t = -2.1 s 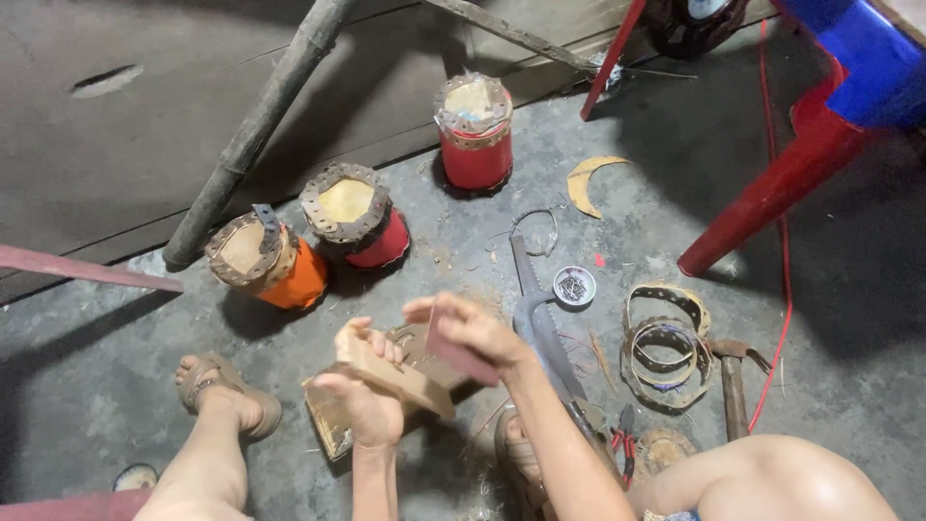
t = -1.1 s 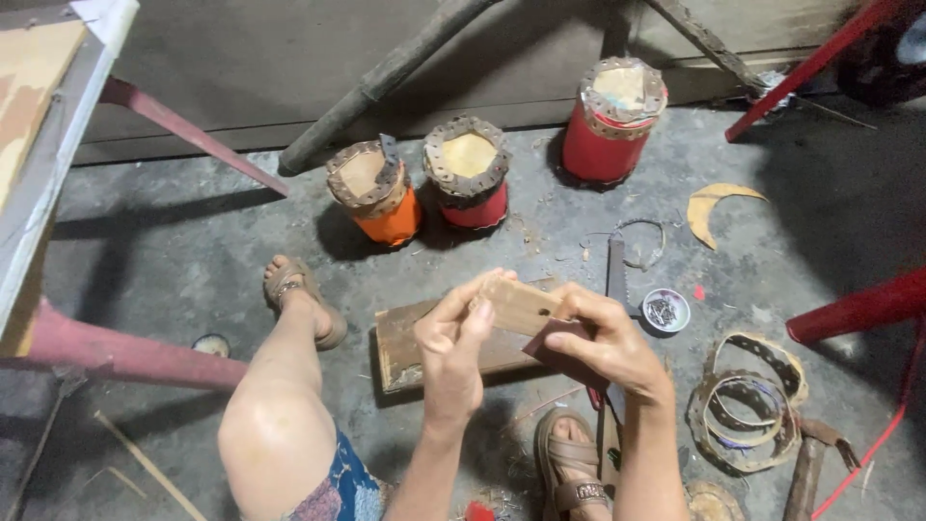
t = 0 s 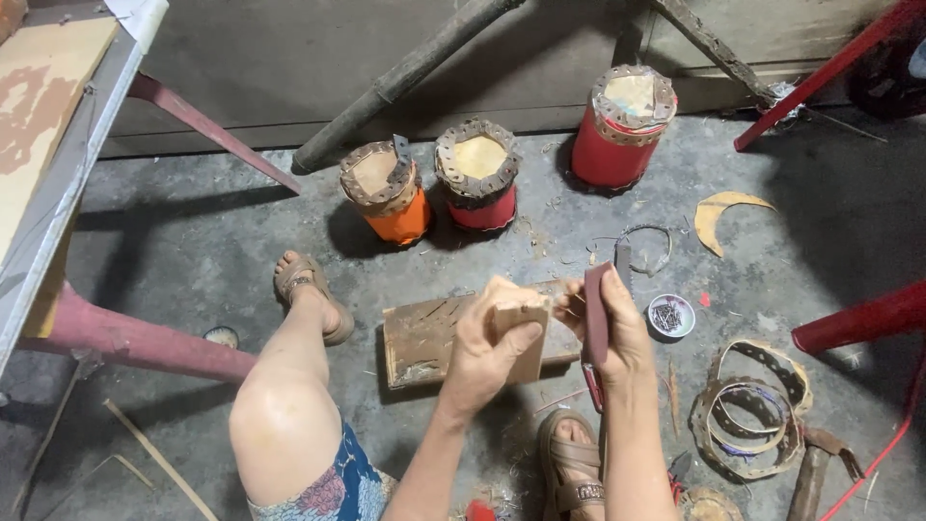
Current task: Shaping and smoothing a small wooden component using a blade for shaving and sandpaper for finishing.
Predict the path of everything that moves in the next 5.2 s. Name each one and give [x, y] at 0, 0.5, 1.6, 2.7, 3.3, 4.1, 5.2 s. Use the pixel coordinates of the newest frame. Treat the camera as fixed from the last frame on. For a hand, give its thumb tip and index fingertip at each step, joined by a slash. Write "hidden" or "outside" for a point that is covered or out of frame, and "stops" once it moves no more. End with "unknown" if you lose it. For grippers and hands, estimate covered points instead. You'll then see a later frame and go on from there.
small flat wooden piece with a hole: [521, 336] [530, 319] [527, 326] [469, 344] [505, 332] [448, 364] [462, 366]
folded reddish-brown sandpaper: [596, 318] [594, 330] [553, 330] [554, 299] [533, 328] [500, 338] [514, 330]
left hand: [547, 323]/[548, 299] [551, 319]/[552, 305] [535, 305]/[533, 316] [536, 307]/[539, 309] [521, 302]/[511, 314] [500, 317]/[492, 296] [518, 336]/[513, 313]
right hand: [610, 273]/[597, 278] [599, 292]/[594, 287] [538, 300]/[543, 296] [543, 280]/[554, 282] [527, 296]/[535, 273] [500, 307]/[501, 299] [512, 300]/[529, 278]

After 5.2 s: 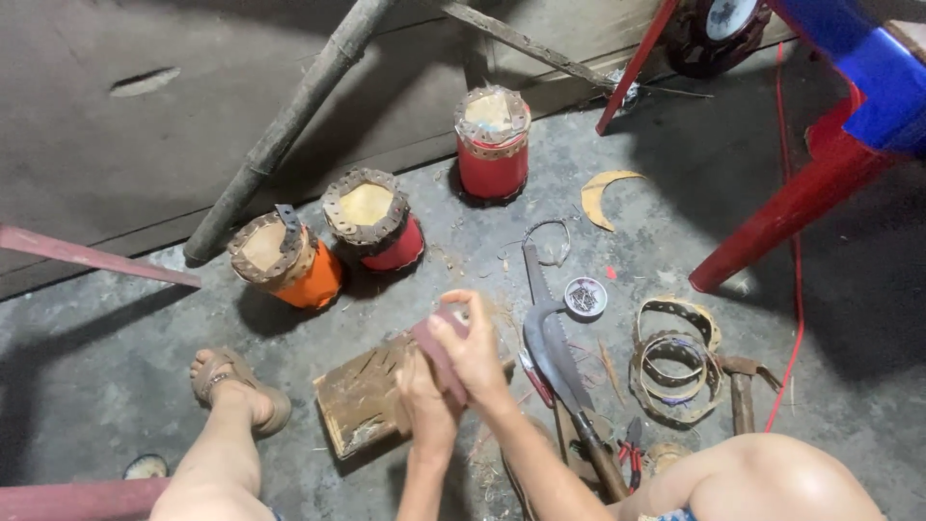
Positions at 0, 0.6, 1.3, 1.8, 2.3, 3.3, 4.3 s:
small flat wooden piece with a hole: [404, 402] [404, 394] [397, 405] [405, 404] [394, 403] [389, 413] [385, 412]
folded reddish-brown sandpaper: [440, 352] [451, 345] [451, 357] [458, 347] [443, 365] [440, 367] [432, 371]
left hand: [449, 356]/[439, 336] [470, 353]/[454, 343] [438, 335]/[449, 343] [456, 367]/[454, 342] [434, 344]/[438, 332] [407, 342]/[439, 356] [416, 361]/[424, 368]
right hand: [429, 325]/[441, 299] [435, 322]/[445, 298] [431, 323]/[443, 301] [443, 318]/[454, 296] [423, 331]/[436, 309] [428, 336]/[434, 319] [419, 339]/[425, 323]

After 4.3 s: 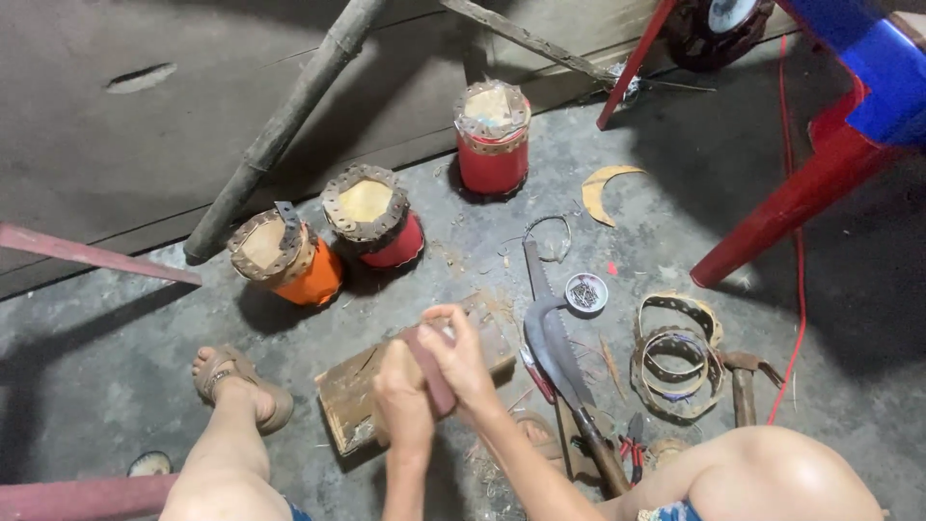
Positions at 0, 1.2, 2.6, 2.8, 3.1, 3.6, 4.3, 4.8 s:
small flat wooden piece with a hole: [385, 405] [382, 414] [417, 405] [412, 389] [417, 376] [421, 403] [428, 407] [414, 382]
folded reddish-brown sandpaper: [431, 365] [421, 369] [460, 345] [453, 359] [452, 358] [461, 340] [463, 340] [452, 361]
left hand: [415, 354]/[423, 361] [409, 349]/[422, 340] [488, 358]/[470, 347] [451, 343]/[443, 339] [455, 348]/[451, 341] [487, 361]/[469, 353] [497, 370]/[467, 336] [445, 356]/[447, 356]
right hand: [419, 333]/[424, 317] [415, 338]/[418, 320] [440, 320]/[449, 300] [435, 329]/[439, 313] [433, 327]/[441, 310] [443, 318]/[453, 301] [449, 316]/[455, 293] [433, 328]/[436, 312]

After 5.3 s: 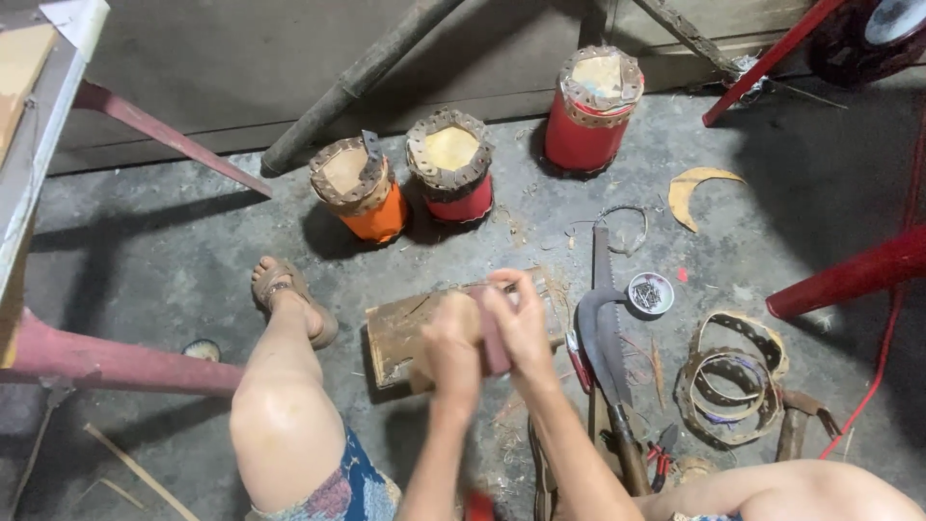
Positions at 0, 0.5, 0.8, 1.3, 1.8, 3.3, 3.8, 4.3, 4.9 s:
small flat wooden piece with a hole: [437, 347] [441, 365] [456, 371] [427, 349] [453, 361] [475, 298] [484, 297] [487, 307] [498, 310]
folded reddish-brown sandpaper: [492, 330] [504, 316] [512, 312] [478, 340] [525, 304] [562, 355] [525, 368] [529, 369] [537, 375]
left hand: [475, 321]/[477, 318] [502, 325]/[506, 306] [520, 341]/[514, 329] [460, 315]/[458, 325] [521, 344]/[520, 318] [450, 257]/[468, 234] [458, 271]/[490, 241] [478, 268]/[500, 250] [479, 281]/[536, 265]
right hand: [473, 295]/[484, 276] [495, 285]/[505, 270] [509, 283]/[520, 266] [468, 307]/[471, 291] [520, 287]/[530, 268] [539, 331]/[531, 265] [502, 335]/[489, 306] [507, 341]/[496, 300] [515, 343]/[498, 315]

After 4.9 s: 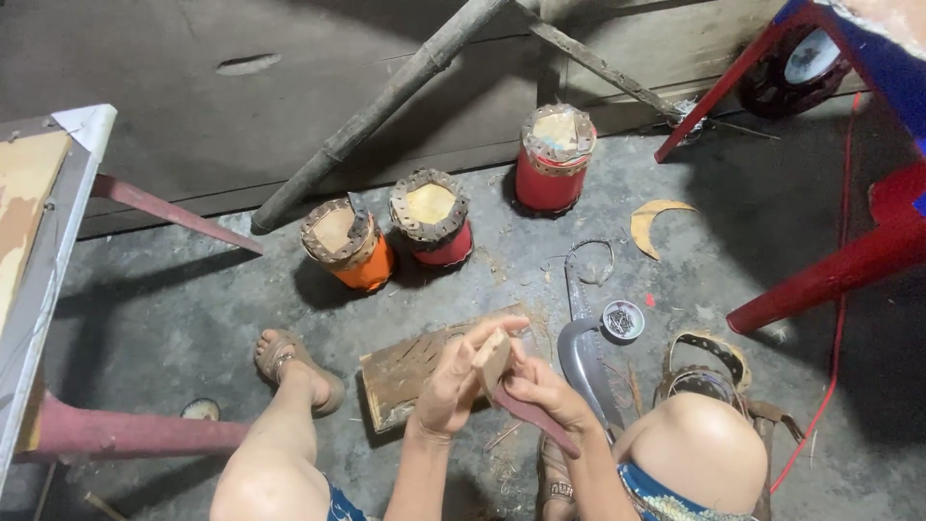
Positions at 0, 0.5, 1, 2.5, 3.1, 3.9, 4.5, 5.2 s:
small flat wooden piece with a hole: [493, 362] [451, 356] [485, 359] [453, 392] [452, 376] [452, 402] stops
folded reddish-brown sandpaper: [532, 415] [538, 381] [522, 362] [511, 355] [506, 371] [513, 374] stops
left hand: [476, 344]/[525, 322] [402, 310]/[429, 323] [478, 339]/[492, 370] [488, 349]/[500, 366] [471, 348]/[493, 363] [474, 349]/[496, 378] [475, 352]/[487, 368] [479, 350]/[499, 380]
right hand: [511, 388]/[492, 361] [530, 356]/[522, 320] [519, 356]/[515, 337] [504, 347]/[509, 318] [499, 363]/[499, 334] [502, 365]/[505, 337] stops

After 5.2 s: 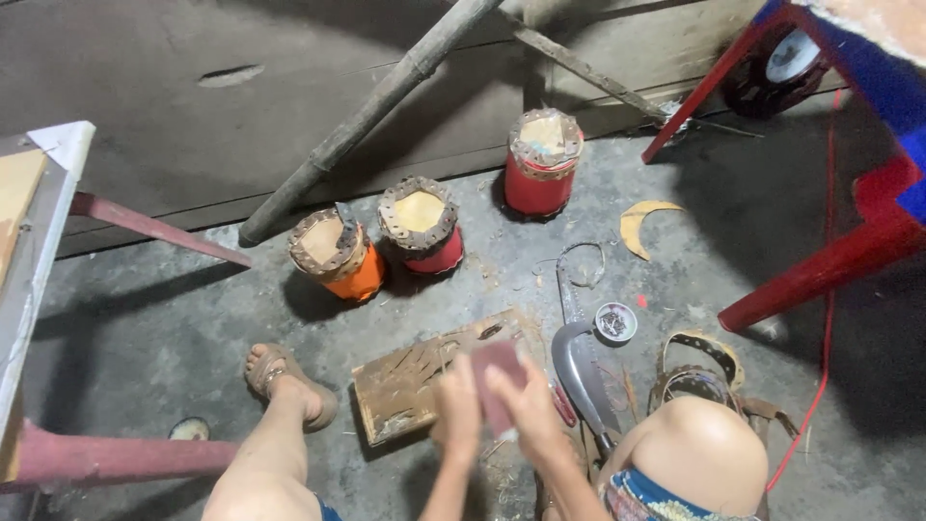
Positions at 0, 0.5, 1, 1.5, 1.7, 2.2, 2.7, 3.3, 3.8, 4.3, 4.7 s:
small flat wooden piece with a hole: [440, 412] [453, 430] [464, 442] [454, 398] [432, 399] [430, 397] [444, 416] [438, 404] [413, 392] [442, 375] [467, 347]
folded reddish-brown sandpaper: [498, 384] [508, 373] [510, 363] [498, 364] [488, 378] [487, 379] [497, 368] [493, 369] [472, 416] [480, 403] [500, 390]
left hand: [464, 359]/[485, 388] [481, 368]/[504, 395] [492, 381]/[509, 405] [479, 375]/[494, 385] [450, 355]/[471, 375] [447, 358]/[462, 376] [473, 376]/[486, 398] [458, 360]/[485, 385] [376, 352]/[406, 352] [410, 351]/[420, 337] [405, 326]/[463, 300]
right hand: [487, 376]/[488, 349] [496, 366]/[504, 335] [503, 357]/[502, 342] [488, 357]/[496, 337] [481, 373]/[480, 348] [479, 373]/[479, 345] [487, 364]/[486, 341] [485, 363]/[493, 337] [462, 419]/[447, 390] [469, 403]/[465, 386] [495, 385]/[494, 369]

